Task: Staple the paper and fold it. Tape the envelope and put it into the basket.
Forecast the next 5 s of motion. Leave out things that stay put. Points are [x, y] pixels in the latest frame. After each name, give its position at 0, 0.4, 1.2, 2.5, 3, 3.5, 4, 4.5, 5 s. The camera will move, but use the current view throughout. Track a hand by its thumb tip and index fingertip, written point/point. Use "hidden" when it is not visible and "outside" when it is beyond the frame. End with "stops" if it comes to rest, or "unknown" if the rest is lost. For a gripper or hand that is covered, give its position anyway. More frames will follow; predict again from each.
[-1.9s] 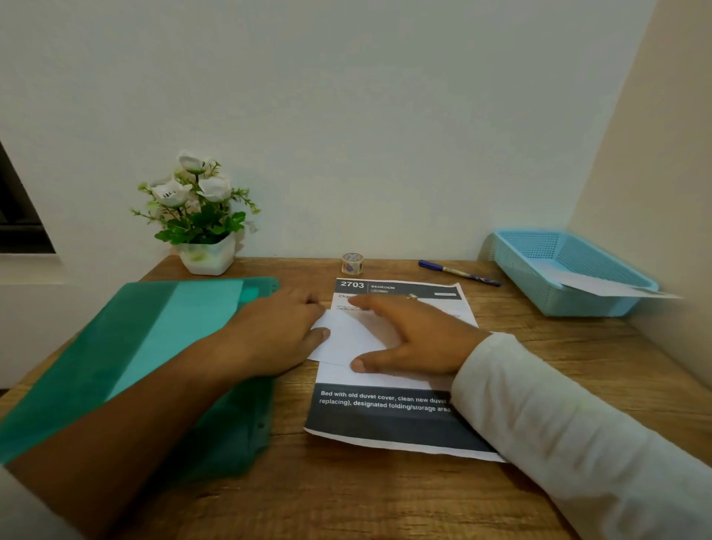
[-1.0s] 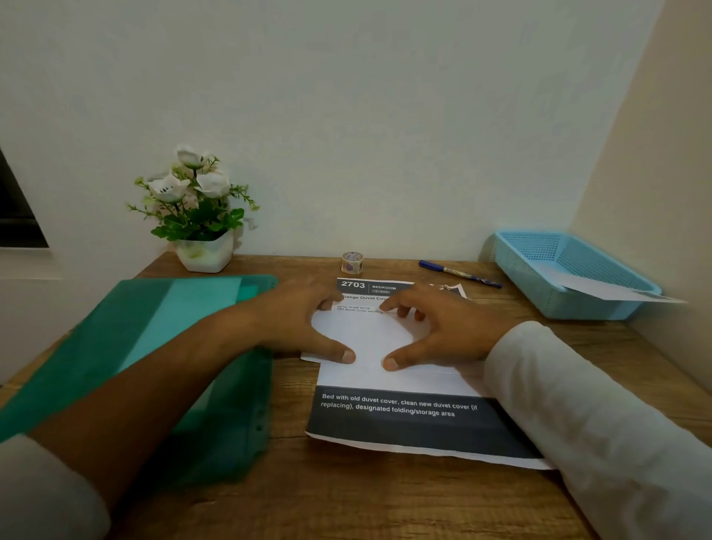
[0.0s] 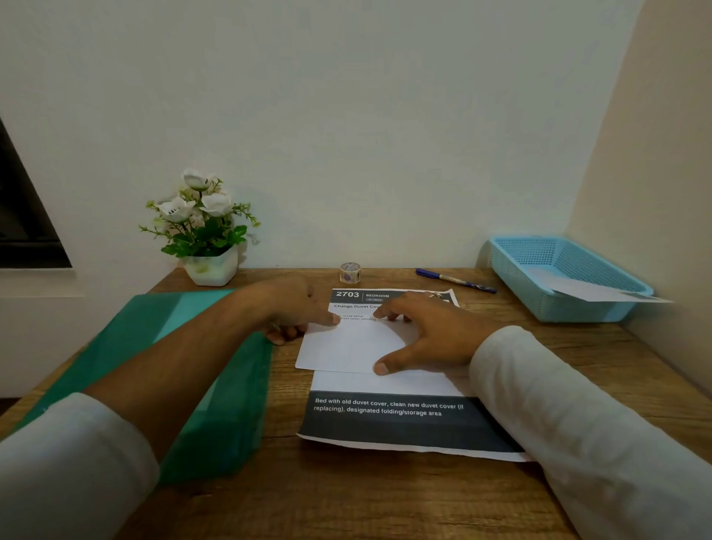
white envelope: [376, 345] [375, 345] [316, 334] [331, 332] [278, 330] stops
small tape roll: [350, 273] [350, 273] [350, 273] [350, 276] [364, 305] [363, 305] [352, 294] [329, 270] [328, 269]
small piece of tape: hidden hidden hidden hidden hidden hidden [371, 307] [393, 298] [394, 297]
left hand: [337, 317]/[312, 315] [336, 315]/[318, 314] [243, 326]/[234, 316] [352, 280]/[346, 284] [371, 314]/[366, 316] [365, 319]/[365, 310] [354, 304]/[350, 301] [330, 273]/[319, 276] [342, 277]/[334, 261]
right hand: [374, 365]/[370, 313] [376, 364]/[372, 311] [388, 328]/[394, 311] [382, 321]/[392, 309] [376, 318]/[379, 304] [371, 314]/[377, 308] [379, 302]/[383, 303] [392, 298]/[405, 301] [393, 301]/[406, 299]

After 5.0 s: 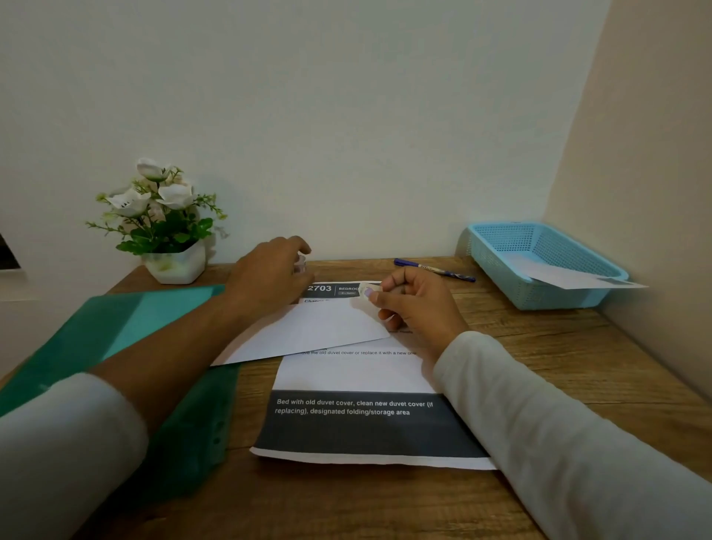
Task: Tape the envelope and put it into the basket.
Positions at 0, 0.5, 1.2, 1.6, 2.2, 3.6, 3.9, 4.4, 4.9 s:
small piece of tape: [368, 291] [354, 299] [337, 304] stops
left hand: [315, 271]/[308, 254] [351, 321]/[342, 294] [350, 318]/[337, 288] [350, 319]/[346, 296] [348, 320]/[347, 298] [341, 316]/[336, 296] stops
right hand: [368, 294]/[382, 291] [370, 300]/[377, 295] [354, 300]/[358, 291] [356, 298]/[355, 292] [375, 293]/[365, 287] [352, 308]/[356, 309] [349, 310]/[344, 306] [356, 306]/[351, 302] [349, 311]/[344, 308]

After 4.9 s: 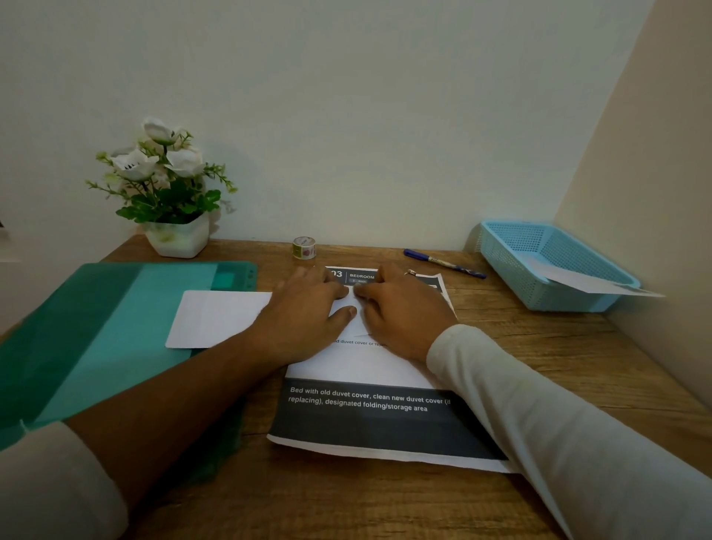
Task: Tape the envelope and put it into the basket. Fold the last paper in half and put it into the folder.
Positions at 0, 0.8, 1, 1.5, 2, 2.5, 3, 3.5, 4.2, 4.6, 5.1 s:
white envelope: [256, 312] [315, 307] [294, 336] [327, 308] [365, 269] [373, 267] [453, 245] [642, 255] [618, 284] [606, 282] [606, 282]
left hand: [355, 305]/[348, 285] [346, 322]/[322, 291] [326, 319]/[314, 297] [332, 275]/[334, 246] [282, 258]/[279, 242] [280, 241]/[268, 259] [322, 199]/[320, 253] [497, 296]/[486, 307] [495, 335]/[493, 333] [474, 276]/[467, 271] [355, 361]/[345, 298]
right hand: [363, 299]/[356, 295] [376, 312]/[367, 295] [367, 315]/[379, 280] [399, 282]/[400, 285] [441, 261]/[435, 265] [453, 265]/[448, 265] [546, 265]/[539, 265] [700, 289]/[688, 285] [658, 290]/[672, 296] [560, 267]/[568, 275] [353, 344]/[353, 319]

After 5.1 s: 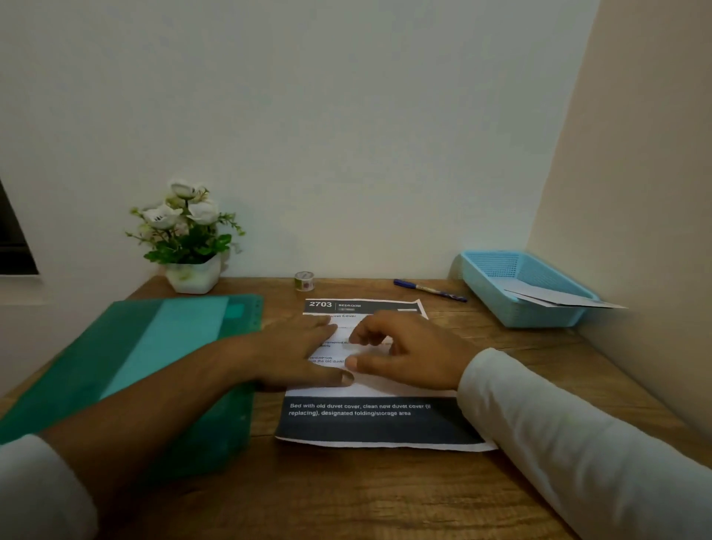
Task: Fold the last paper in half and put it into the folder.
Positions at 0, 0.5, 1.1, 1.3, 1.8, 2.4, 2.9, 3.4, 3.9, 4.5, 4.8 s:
printed paper sheet: [354, 356] [354, 356] [354, 356] [367, 358] [365, 345] [355, 351] [354, 356] [347, 356] stops
left hand: [350, 374]/[340, 322] [343, 385]/[335, 322] [350, 340]/[328, 304] [348, 339]/[327, 304] [318, 302]/[291, 248] [323, 294]/[332, 285] [336, 326]/[341, 315] [346, 336]/[340, 305] [342, 333]/[333, 303] [333, 331]/[321, 301] [332, 330]/[323, 300]
right hand: [347, 356]/[347, 337] [368, 342]/[377, 303] [379, 324]/[407, 292] [385, 317]/[414, 277] [410, 300]/[411, 284] [409, 303]/[403, 297] [376, 327]/[386, 328] [350, 343]/[360, 311] [354, 340]/[362, 309] [346, 338]/[357, 307] [347, 337]/[352, 306]

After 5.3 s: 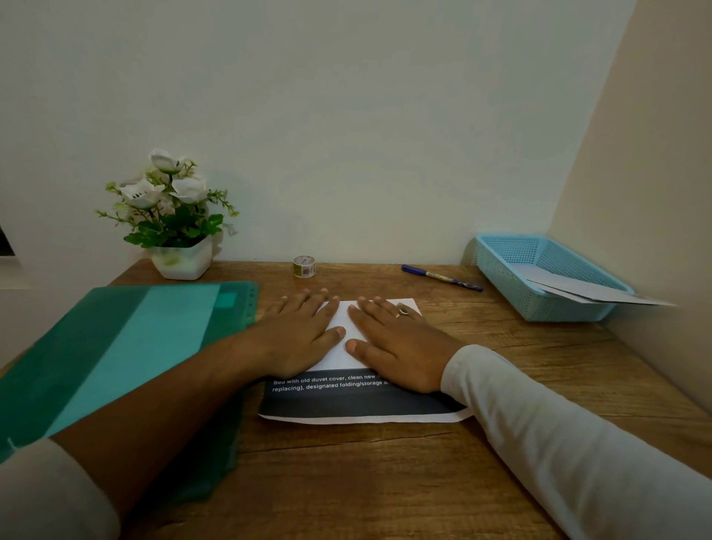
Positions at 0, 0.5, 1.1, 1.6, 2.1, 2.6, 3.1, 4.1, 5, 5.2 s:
printed paper sheet: [346, 359] [346, 360] [354, 357] [358, 362] [359, 364] [353, 353] [352, 327] [344, 337] [333, 338] [345, 337]
left hand: [343, 327]/[340, 293] [343, 328]/[335, 293] [342, 336]/[323, 302] [338, 339]/[323, 306] [336, 340]/[330, 307] [330, 336]/[333, 286] [332, 308]/[329, 296] [323, 327]/[302, 291] [326, 333]/[312, 292] [328, 337]/[313, 296]
right hand: [351, 341]/[353, 303] [348, 344]/[351, 305] [370, 329]/[382, 288] [369, 332]/[379, 290] [374, 326]/[391, 260] [395, 299]/[414, 264] [415, 305]/[401, 300] [356, 328]/[380, 293] [341, 338]/[347, 301] [360, 328]/[377, 292]

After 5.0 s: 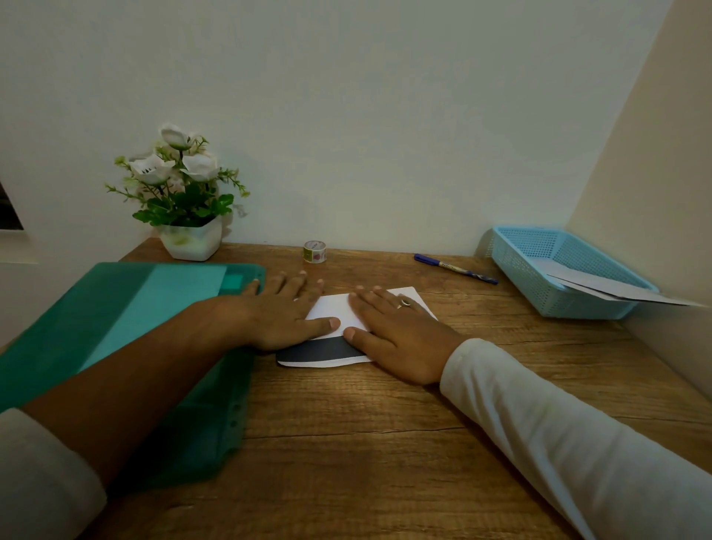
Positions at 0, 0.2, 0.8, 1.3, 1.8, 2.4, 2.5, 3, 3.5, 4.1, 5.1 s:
printed paper sheet: [343, 325] [355, 325] [355, 327] [360, 321] [375, 291] [363, 305] [357, 305] [358, 304] [349, 305] [352, 303] [359, 305]
left hand: [336, 320]/[322, 278] [338, 324]/[323, 282] [341, 335]/[333, 298] [342, 337]/[340, 285] [336, 281]/[341, 268] [343, 313]/[343, 283] [343, 313]/[341, 280] [341, 313]/[316, 275] [342, 313]/[301, 272] [338, 310]/[329, 276] [347, 318]/[328, 286]
right hand: [352, 325]/[358, 288] [371, 316]/[389, 280] [372, 326]/[386, 282] [403, 303]/[417, 252] [430, 289]/[426, 283] [385, 307]/[394, 299] [371, 315]/[376, 294] [378, 308]/[407, 279] [363, 314]/[383, 280] [356, 316]/[370, 283] [385, 313]/[404, 279]

